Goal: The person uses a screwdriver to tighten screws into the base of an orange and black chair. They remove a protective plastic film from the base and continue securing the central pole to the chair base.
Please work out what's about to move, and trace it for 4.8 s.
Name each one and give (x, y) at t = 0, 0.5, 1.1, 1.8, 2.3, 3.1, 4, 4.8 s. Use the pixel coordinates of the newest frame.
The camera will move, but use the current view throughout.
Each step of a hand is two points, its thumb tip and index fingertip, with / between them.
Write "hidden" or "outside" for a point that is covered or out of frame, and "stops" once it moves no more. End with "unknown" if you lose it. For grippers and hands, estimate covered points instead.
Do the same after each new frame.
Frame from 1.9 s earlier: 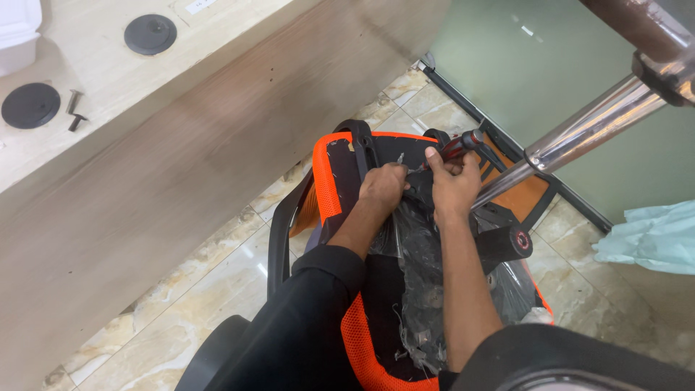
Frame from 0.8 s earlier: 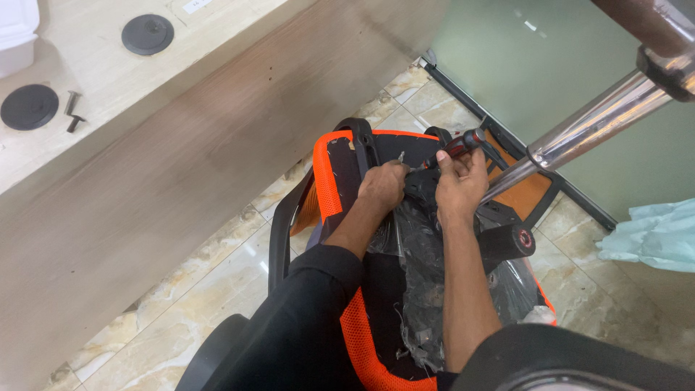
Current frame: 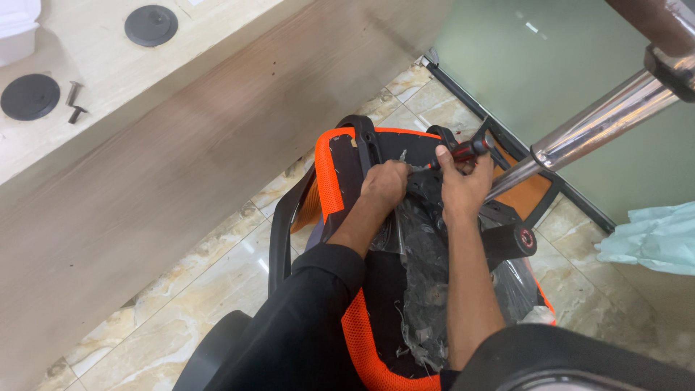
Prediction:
left hand: (402, 178)/(408, 175) (398, 177)/(409, 173) (400, 184)/(406, 175) (405, 181)/(411, 173) (414, 185)/(412, 175) (406, 182)/(408, 176) (408, 181)/(410, 172) (403, 179)/(407, 173)
right hand: (441, 155)/(467, 143) (442, 157)/(459, 147) (433, 154)/(449, 152) (442, 160)/(463, 145) (447, 163)/(462, 149) (447, 160)/(462, 145) (433, 160)/(450, 147) (439, 159)/(456, 148)

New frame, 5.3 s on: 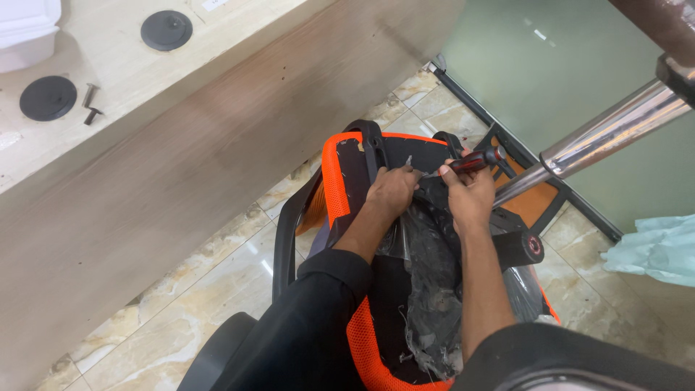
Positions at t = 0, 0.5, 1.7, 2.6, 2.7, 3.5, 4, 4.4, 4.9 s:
right hand: (443, 167)/(461, 150) (443, 173)/(461, 152) (439, 169)/(453, 152) (435, 163)/(447, 156) (436, 166)/(453, 152) (445, 175)/(457, 159) (434, 173)/(453, 155) (440, 167)/(456, 157) (434, 172)/(451, 146)

